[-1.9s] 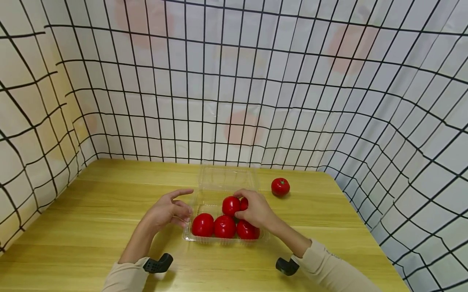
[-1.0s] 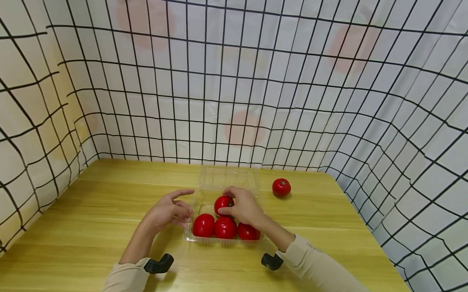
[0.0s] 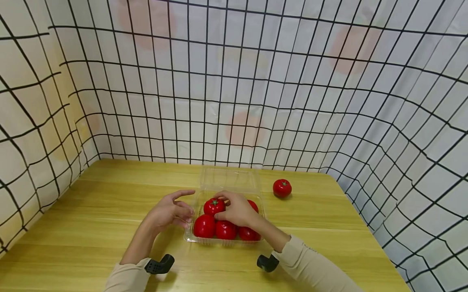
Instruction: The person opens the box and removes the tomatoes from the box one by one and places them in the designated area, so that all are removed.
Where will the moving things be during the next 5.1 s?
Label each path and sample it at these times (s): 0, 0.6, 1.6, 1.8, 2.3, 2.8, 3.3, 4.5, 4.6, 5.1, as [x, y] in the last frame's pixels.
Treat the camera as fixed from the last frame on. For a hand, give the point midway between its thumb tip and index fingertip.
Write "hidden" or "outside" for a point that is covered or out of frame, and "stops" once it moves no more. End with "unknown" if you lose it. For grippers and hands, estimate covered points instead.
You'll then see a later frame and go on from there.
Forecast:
red tomato: [214, 208] [215, 208] [216, 208] [216, 208] [217, 207] [217, 205] [222, 203] [242, 196] [243, 196] [251, 194]
right hand: [217, 207] [217, 206] [217, 207] [217, 207] [218, 206] [218, 204] [222, 202] [242, 194] [243, 195] [252, 192]

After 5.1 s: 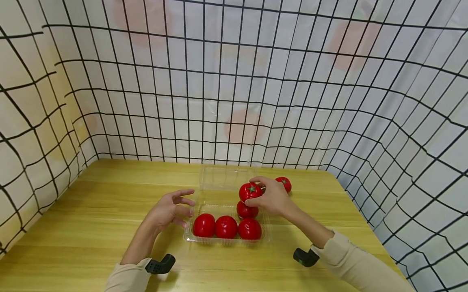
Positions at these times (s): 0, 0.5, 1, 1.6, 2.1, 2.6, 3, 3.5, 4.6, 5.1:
red tomato: [250, 192] [269, 186] [289, 187] [302, 186] [306, 185] [306, 185] [305, 188] stops
right hand: [251, 191] [269, 184] [289, 184] [303, 182] [308, 182] [307, 182] [307, 185] [305, 184] [307, 179] [288, 177]

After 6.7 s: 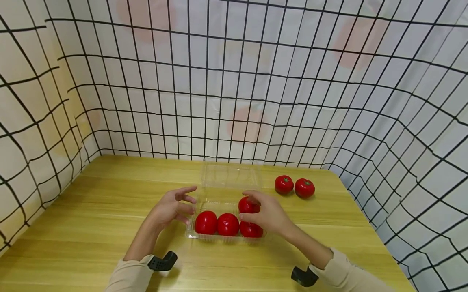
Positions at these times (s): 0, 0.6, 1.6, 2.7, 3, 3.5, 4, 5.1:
red tomato: [205, 223] [205, 223] [205, 223] [206, 222] [206, 221] [208, 214] [212, 207] [218, 198]
right hand: [243, 204] [223, 210] [211, 218] [210, 221] [211, 219] [212, 212] [216, 205] [221, 194]

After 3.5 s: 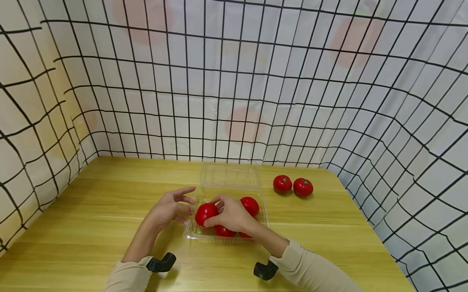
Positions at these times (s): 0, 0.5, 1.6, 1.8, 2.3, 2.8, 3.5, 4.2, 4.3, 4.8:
red tomato: [207, 215] [210, 208] [217, 199] [220, 196] [231, 192] [246, 191] [268, 190] [277, 191] [279, 192] [283, 191]
right hand: [210, 213] [214, 205] [219, 194] [222, 193] [231, 189] [246, 187] [268, 187] [277, 187] [278, 187] [284, 188]

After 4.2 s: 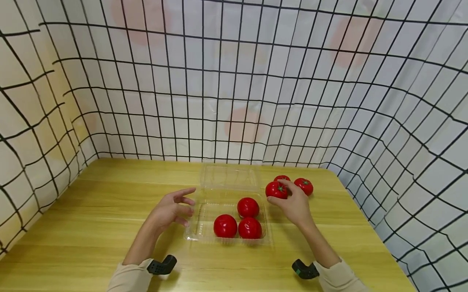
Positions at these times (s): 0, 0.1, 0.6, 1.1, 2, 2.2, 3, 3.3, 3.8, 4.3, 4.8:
red tomato: [276, 191] [278, 192] [283, 191] [286, 193] [288, 198] [287, 200] stops
right hand: [276, 188] [278, 188] [283, 188] [287, 189] [289, 194] [288, 196] [288, 198] [288, 197] [289, 189] [279, 187] [267, 192]

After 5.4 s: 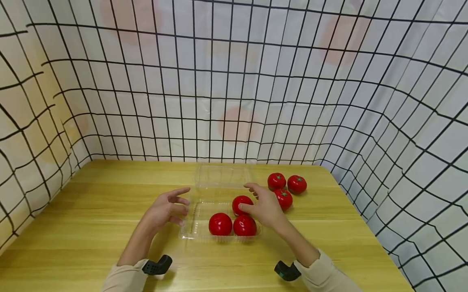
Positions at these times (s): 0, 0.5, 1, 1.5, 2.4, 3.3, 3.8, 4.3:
right hand: [245, 195] [241, 200] [240, 202] [239, 203] [239, 204] [240, 192] [240, 194] [248, 191]

